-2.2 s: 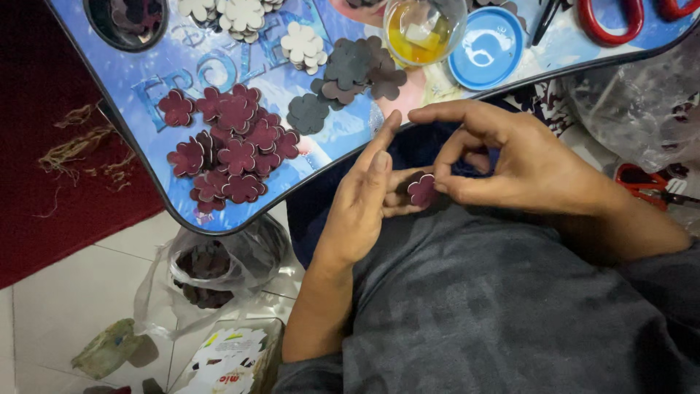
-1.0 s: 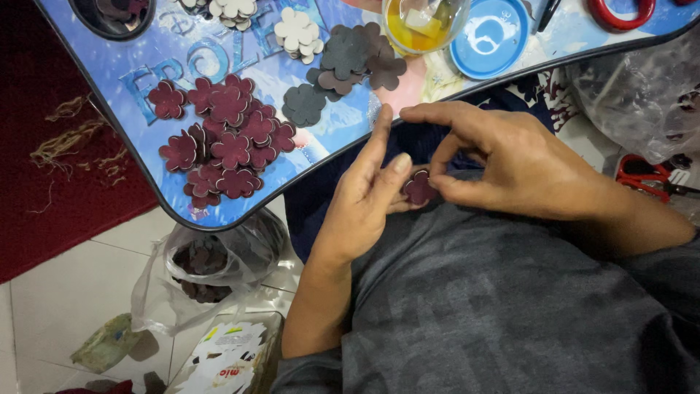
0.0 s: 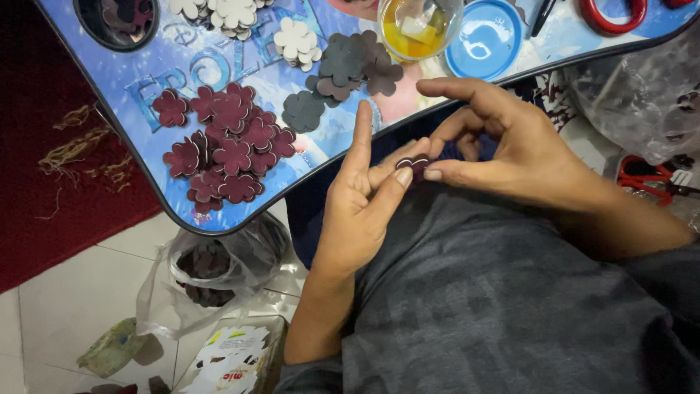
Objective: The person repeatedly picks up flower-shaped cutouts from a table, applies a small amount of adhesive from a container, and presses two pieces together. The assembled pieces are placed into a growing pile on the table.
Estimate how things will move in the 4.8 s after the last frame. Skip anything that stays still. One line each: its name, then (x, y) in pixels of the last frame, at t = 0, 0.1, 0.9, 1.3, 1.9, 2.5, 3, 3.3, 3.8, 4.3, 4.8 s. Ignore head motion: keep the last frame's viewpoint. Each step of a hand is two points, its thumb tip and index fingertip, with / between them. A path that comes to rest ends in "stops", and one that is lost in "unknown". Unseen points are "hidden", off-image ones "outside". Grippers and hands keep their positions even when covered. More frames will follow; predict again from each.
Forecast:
maroon layered flower cutout: (413, 167) (418, 162) (423, 169) (427, 174) (425, 180) (325, 178) (174, 137) (181, 138) stops
left hand: (403, 171)/(361, 105) (410, 166)/(367, 101) (414, 173)/(337, 116) (419, 177)/(345, 121) (426, 194)/(350, 133) (327, 187)/(237, 150) (172, 136)/(85, 111) (165, 142)/(96, 118) (224, 161)/(191, 135) (241, 141)/(207, 118) (331, 92)/(304, 63)
right hand: (434, 177)/(423, 87) (438, 171)/(428, 87) (438, 171)/(430, 106) (443, 173)/(434, 112) (444, 180)/(435, 124) (445, 184)/(432, 119) (431, 195)/(415, 134) (430, 199)/(413, 139) (431, 200)/(415, 145) (447, 194)/(434, 146) (463, 148)/(474, 112)

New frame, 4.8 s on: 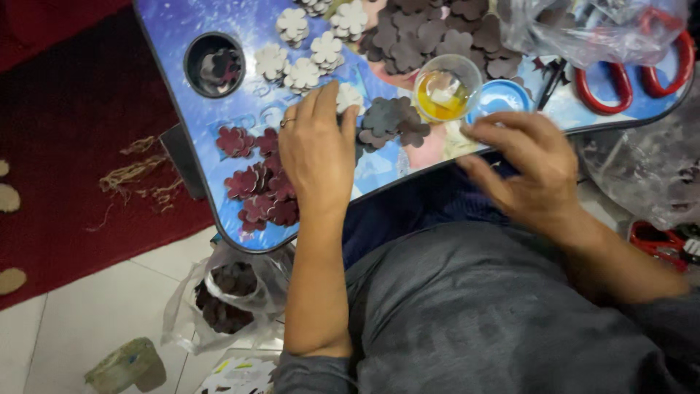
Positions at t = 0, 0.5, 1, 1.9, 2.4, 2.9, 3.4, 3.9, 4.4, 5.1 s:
clear plastic glue cup: (447, 88) (443, 79) (442, 79) (456, 100) (448, 92) stops
maroon and white flower cutout: (348, 98) (348, 98) (335, 84) (396, 141) (399, 141) (427, 159) (430, 165) (429, 166) (442, 180) (442, 163)
left hand: (353, 109)/(334, 84) (340, 95)/(333, 87) (339, 99)/(332, 91) (385, 148)/(372, 114) (389, 146)/(374, 116) (412, 162)/(396, 123) (419, 168)/(402, 124) (413, 168)/(394, 125) (423, 175)/(412, 123) (369, 123)/(350, 106)
right hand: (459, 160)/(469, 129) (423, 129)/(438, 86) (419, 127)/(441, 89) (440, 151)/(464, 124) (452, 156)/(495, 102) (469, 174)/(456, 164) (463, 174)/(443, 159) (465, 172)/(451, 154) (456, 172)/(467, 141) (459, 160)/(472, 125)

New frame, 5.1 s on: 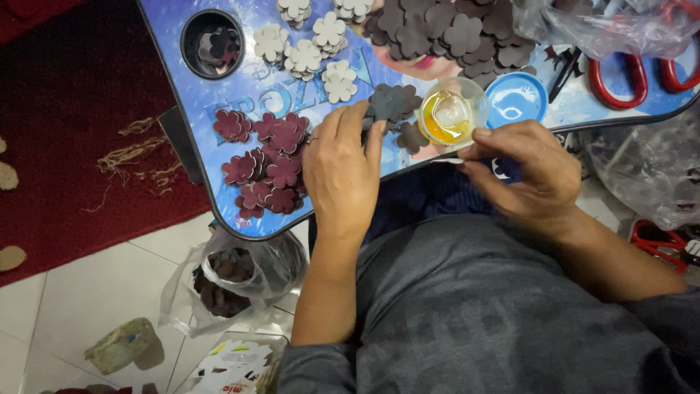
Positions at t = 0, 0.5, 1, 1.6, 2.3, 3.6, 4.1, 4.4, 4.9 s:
maroon and white flower cutout: (448, 161) (437, 170) (453, 142) (455, 197) (447, 211) (442, 198) (445, 179) stops
dark brown flower cutout: (412, 137) (412, 137) (411, 134) (436, 200) (441, 201) hidden hidden hidden hidden
left hand: (380, 122)/(363, 105) (390, 144)/(382, 136) (400, 144)/(391, 136) (424, 196)/(420, 159) (429, 199)/(419, 148) (432, 198)/(392, 136) (438, 188)/(386, 131) (431, 181)/(383, 129) (428, 183)/(381, 131)
right hand: (465, 160)/(480, 128) (453, 167)/(475, 135) (468, 143)/(495, 97) (475, 192)/(469, 130) (466, 210)/(451, 147) (460, 207)/(449, 143) (462, 181)/(463, 128) (462, 178)/(464, 126) (462, 183)/(467, 134)

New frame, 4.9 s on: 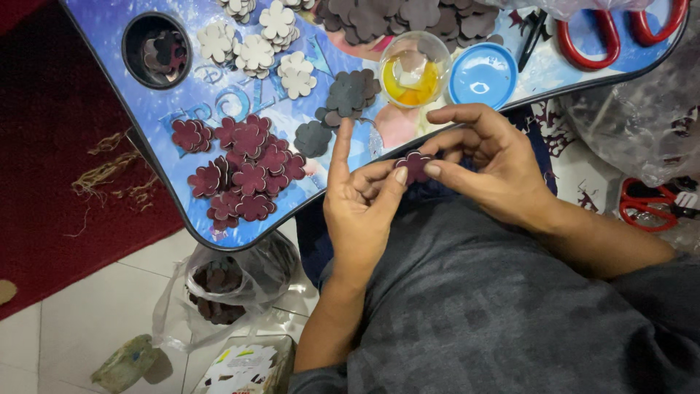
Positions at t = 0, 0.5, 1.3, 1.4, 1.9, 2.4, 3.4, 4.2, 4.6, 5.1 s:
maroon and white flower cutout: (296, 73) (296, 73) (296, 73) (296, 73) (296, 73) (291, 59) (396, 146) (401, 156) (409, 163) (425, 166)
left hand: (399, 173)/(345, 124) (413, 175)/(352, 122) (222, 153)/(151, 132) (243, 137)/(199, 115) (297, 77)/(281, 53) (289, 80)/(280, 78) (380, 155)/(367, 119) (387, 163)/(370, 120) (389, 166)/(372, 119) (339, 149)/(329, 133)
right hand: (433, 169)/(434, 117) (433, 162)/(433, 115) (440, 150)/(442, 96) (443, 149)/(448, 95) (408, 111)/(418, 60) (392, 118)/(403, 77) (437, 173)/(421, 155) (437, 161)/(409, 151) (452, 145)/(445, 131) (443, 161)/(450, 127)

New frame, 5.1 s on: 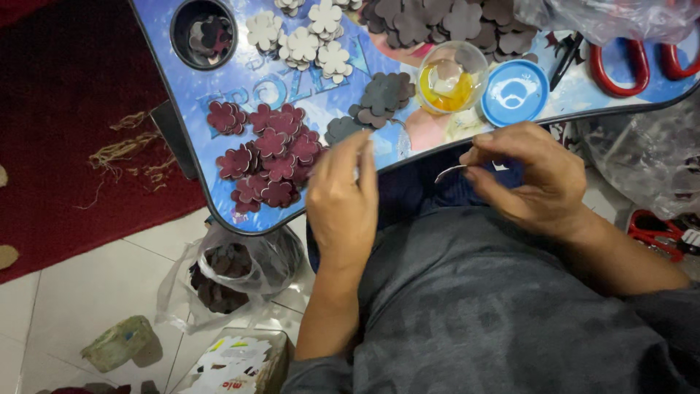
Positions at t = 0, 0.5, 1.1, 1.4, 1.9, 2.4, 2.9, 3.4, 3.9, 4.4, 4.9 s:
maroon and white flower cutout: (451, 173) (438, 171) (447, 179) (445, 185) (445, 202) (440, 208) (442, 207) (439, 200) (446, 178) stops
dark brown flower cutout: hidden hidden (394, 154) (426, 172) (433, 197) hidden hidden hidden hidden hidden hidden
left hand: (369, 148)/(361, 133) (362, 133)/(352, 130) (371, 142)/(380, 141) (408, 162)/(415, 164) (428, 181)/(431, 184) (434, 188)/(438, 193) (440, 202)/(439, 194) (434, 197)/(432, 174) (438, 188)/(417, 139) stops
right hand: (468, 170)/(481, 137) (458, 167)/(468, 135) (467, 182)/(471, 130) (468, 185)/(468, 129) (466, 200)/(450, 141) (460, 205)/(439, 146) (458, 204)/(437, 146) (467, 201)/(455, 138) (466, 178)/(464, 124) stops

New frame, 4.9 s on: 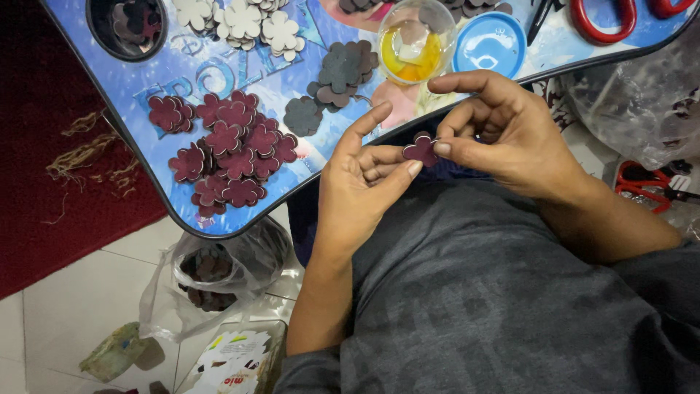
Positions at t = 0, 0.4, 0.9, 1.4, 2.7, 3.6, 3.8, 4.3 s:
maroon and white flower cutout: (421, 150) (419, 152) (254, 130) hidden hidden hidden hidden hidden
white flower cutout: (282, 33) (282, 33) (282, 33) (282, 33) (331, 78) (403, 139) (401, 139) (396, 142)
left hand: (413, 167)/(386, 108) (419, 167)/(390, 106) (256, 140)/(188, 106) (279, 54)/(262, 35) (328, 92)/(305, 61) (387, 149)/(349, 93) (385, 150)/(345, 94) (382, 153)/(339, 98)
right hand: (445, 148)/(435, 86) (443, 155)/(433, 92) (439, 148)/(432, 82) (433, 161)/(420, 101) (469, 132)/(432, 127) (434, 157)/(409, 139) (432, 156)/(408, 140) (436, 152)/(405, 140)

